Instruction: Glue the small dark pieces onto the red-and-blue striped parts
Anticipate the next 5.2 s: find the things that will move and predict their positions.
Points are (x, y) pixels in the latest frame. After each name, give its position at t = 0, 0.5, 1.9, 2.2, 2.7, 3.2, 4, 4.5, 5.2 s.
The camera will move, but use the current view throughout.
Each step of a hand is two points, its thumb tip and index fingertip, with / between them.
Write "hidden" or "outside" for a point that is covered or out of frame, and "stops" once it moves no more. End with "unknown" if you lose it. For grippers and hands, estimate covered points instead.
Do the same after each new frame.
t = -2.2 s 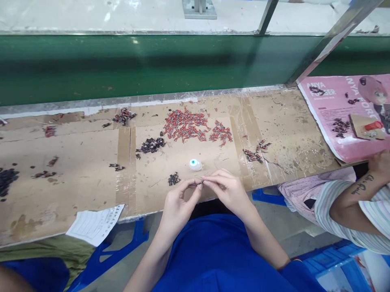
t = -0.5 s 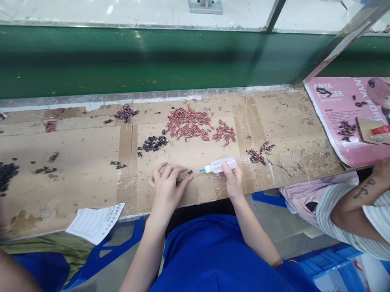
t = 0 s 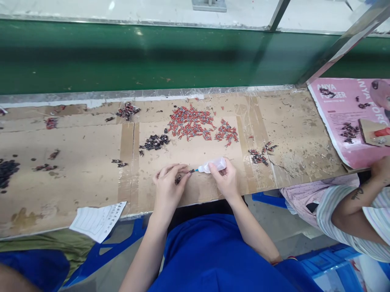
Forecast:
small glue bottle with blue nozzle: (213, 165) (214, 165) (196, 166) stops
small dark piece: (191, 171) (192, 170) (185, 185) (198, 189) (229, 172) (252, 171) (267, 166) (253, 176) (198, 186)
red-and-blue striped part: hidden hidden hidden (230, 143) (238, 165) (255, 168) (269, 164) (255, 176) (205, 187)
left hand: (187, 172)/(187, 168) (187, 172)/(187, 168) (182, 184)/(187, 184) (196, 188)/(200, 188) (233, 178)/(228, 173) (260, 178)/(250, 173) (269, 172)/(262, 168) (253, 180)/(250, 179) (200, 190)/(201, 186)
right hand: (209, 164)/(213, 167) (211, 163)/(214, 167) (228, 142)/(228, 140) (231, 144)/(229, 147) (242, 165)/(233, 163) (258, 170)/(251, 165) (274, 168)/(266, 163) (256, 178)/(254, 174) (205, 186)/(200, 180)

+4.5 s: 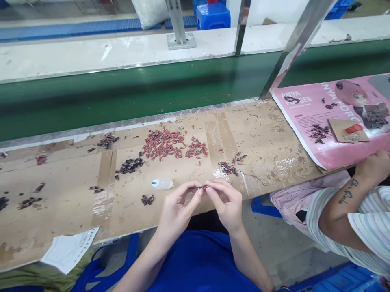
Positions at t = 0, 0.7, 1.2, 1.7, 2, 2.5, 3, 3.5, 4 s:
small glue bottle with blue nozzle: (162, 184) (162, 184) (162, 184) (162, 184) (174, 177) (200, 180) (200, 180) (191, 182) (189, 182)
small dark piece: (203, 187) (133, 203) (190, 185) hidden hidden hidden hidden hidden hidden
red-and-blue striped part: (205, 187) (138, 202) (194, 185) hidden hidden hidden hidden hidden hidden
left hand: (202, 190)/(204, 189) (131, 206)/(140, 202) (147, 211)/(146, 191) (149, 194)/(154, 195) (152, 190)/(158, 190) (172, 184)/(180, 185) (167, 187)/(173, 180) (173, 190)/(174, 181) (171, 188)/(174, 185)
right hand: (206, 188)/(202, 185) (139, 202)/(133, 196) (196, 185)/(194, 181) (169, 187)/(174, 170) (169, 185)/(178, 176) (201, 179)/(205, 176) (199, 179)/(202, 178) (191, 180)/(194, 182) (187, 181)/(191, 186)

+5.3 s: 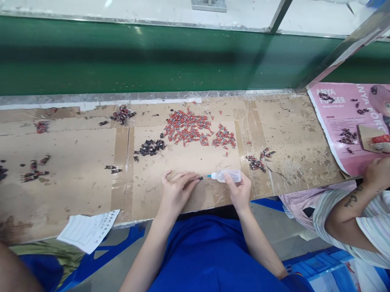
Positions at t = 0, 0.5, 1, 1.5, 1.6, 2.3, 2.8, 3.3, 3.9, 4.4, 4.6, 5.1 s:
small glue bottle with blue nozzle: (227, 176) (199, 177) (198, 177) (198, 177) (198, 177) (198, 177) (198, 177) (197, 175) (228, 186) (215, 181) stops
small dark piece: (200, 178) (172, 181) (185, 192) (201, 196) (201, 196) (212, 196) (241, 175) hidden hidden hidden hidden hidden
red-and-blue striped part: (226, 154) (226, 154) (225, 155) (204, 194) (204, 194) (215, 196) (245, 175) hidden hidden hidden hidden hidden
left hand: (196, 178)/(198, 178) (169, 184)/(174, 181) (182, 194)/(184, 192) (199, 200)/(202, 196) (200, 200)/(203, 196) (211, 200)/(213, 196) (210, 203)/(211, 189) (176, 183)/(184, 185) (190, 177)/(191, 178) (188, 180)/(190, 177) (189, 180)/(190, 178) (190, 180)/(190, 180)
right hand: (225, 174)/(224, 175) (189, 186)/(198, 167) (225, 156)/(222, 156) (206, 195)/(200, 193) (206, 195)/(200, 194) (217, 198)/(212, 197) (248, 178)/(243, 174) (191, 181)/(194, 168) (224, 184)/(223, 177) (211, 176)/(211, 178) stops

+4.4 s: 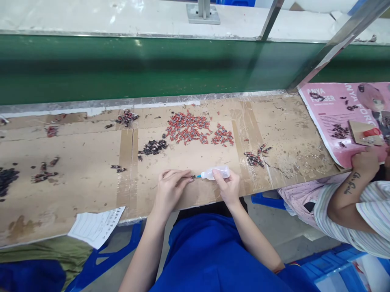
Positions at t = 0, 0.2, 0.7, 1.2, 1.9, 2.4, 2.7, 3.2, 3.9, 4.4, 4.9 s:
small glue bottle with blue nozzle: (216, 173) (214, 172) (214, 171) (215, 171) (201, 166) stops
small dark piece: (193, 177) (193, 176) (194, 176) (194, 177) (170, 180) (188, 187) (197, 184) (210, 183) (215, 188) (212, 191) (213, 187)
red-and-blue striped part: hidden hidden hidden hidden hidden (223, 144) (222, 152) (212, 179) (217, 184) (217, 189) (217, 186)
left hand: (190, 177)/(191, 174) (191, 177)/(191, 175) (191, 177)/(191, 177) (191, 176)/(191, 177) (166, 181)/(171, 179) (186, 189)/(188, 188) (196, 186)/(195, 184) (211, 187)/(209, 184) (214, 194)/(216, 188) (214, 193)/(216, 189) (217, 191)/(214, 179)
right hand: (212, 171)/(211, 173) (211, 171)/(210, 174) (211, 170)/(211, 176) (212, 170)/(212, 176) (190, 179)/(196, 162) (224, 142)/(221, 144) (221, 153)/(218, 152) (213, 184)/(211, 180) (214, 191)/(221, 186) (218, 194)/(217, 191) (218, 187)/(213, 184)

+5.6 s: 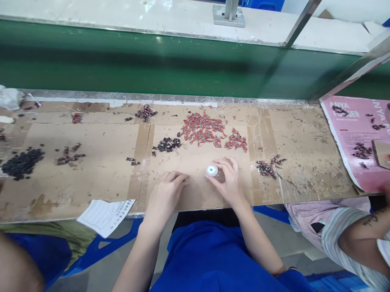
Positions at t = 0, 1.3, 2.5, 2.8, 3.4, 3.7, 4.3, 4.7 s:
small glue bottle with blue nozzle: (212, 170) (216, 171) (215, 170) (218, 169) (204, 172) stops
small dark piece: hidden (195, 174) (195, 174) (195, 174) (175, 176) (178, 185) (215, 184) (218, 190)
red-and-blue striped part: hidden hidden hidden hidden hidden (244, 152) (230, 176) (222, 192)
left hand: (182, 180)/(189, 179) (192, 174)/(193, 172) (191, 175)/(192, 174) (192, 174)/(192, 174) (173, 179)/(174, 176) (176, 184)/(177, 183) (210, 187)/(214, 184) (214, 192)/(221, 192)
right hand: (205, 177)/(210, 168) (213, 169)/(213, 176) (212, 169)/(213, 177) (216, 167)/(214, 173) (191, 183)/(199, 165) (241, 154)/(244, 152) (233, 177)/(224, 174) (223, 192)/(219, 182)

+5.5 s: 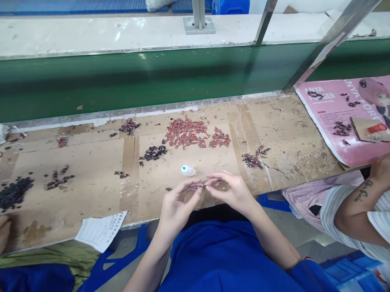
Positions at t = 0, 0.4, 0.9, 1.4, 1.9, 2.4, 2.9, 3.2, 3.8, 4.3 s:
small glue bottle with blue nozzle: (188, 170) (188, 170) (188, 170) (188, 170) (188, 170) (197, 167) (223, 166) (218, 167) (207, 169) (207, 169)
small dark piece: (202, 187) (205, 182) (224, 174) hidden hidden hidden hidden hidden hidden hidden
red-and-blue striped part: (205, 186) (210, 180) (228, 174) hidden hidden hidden hidden hidden hidden hidden
small dark piece: (169, 189) (169, 189) (169, 189) (169, 189) (169, 189) (171, 187) (188, 173) stops
small pile of red-and-blue striped parts: (219, 139) (219, 139) (219, 139) (218, 138) (219, 151) (219, 148) stops
left hand: (202, 189)/(200, 182) (207, 183)/(203, 178) (224, 178)/(216, 169) (186, 191)/(193, 183) (157, 188)/(158, 181) (166, 188)/(175, 187) (186, 176)/(191, 173) (186, 175)/(188, 168) (186, 175)/(187, 172) (185, 175)/(187, 173)
right hand: (207, 188)/(203, 178) (209, 185)/(212, 173) (227, 175)/(228, 170) (212, 151)/(213, 135) (207, 176)/(207, 157) (189, 175)/(192, 169) (221, 167)/(219, 166) (213, 166)/(214, 165) (203, 168)/(204, 174) (203, 168)/(204, 174)

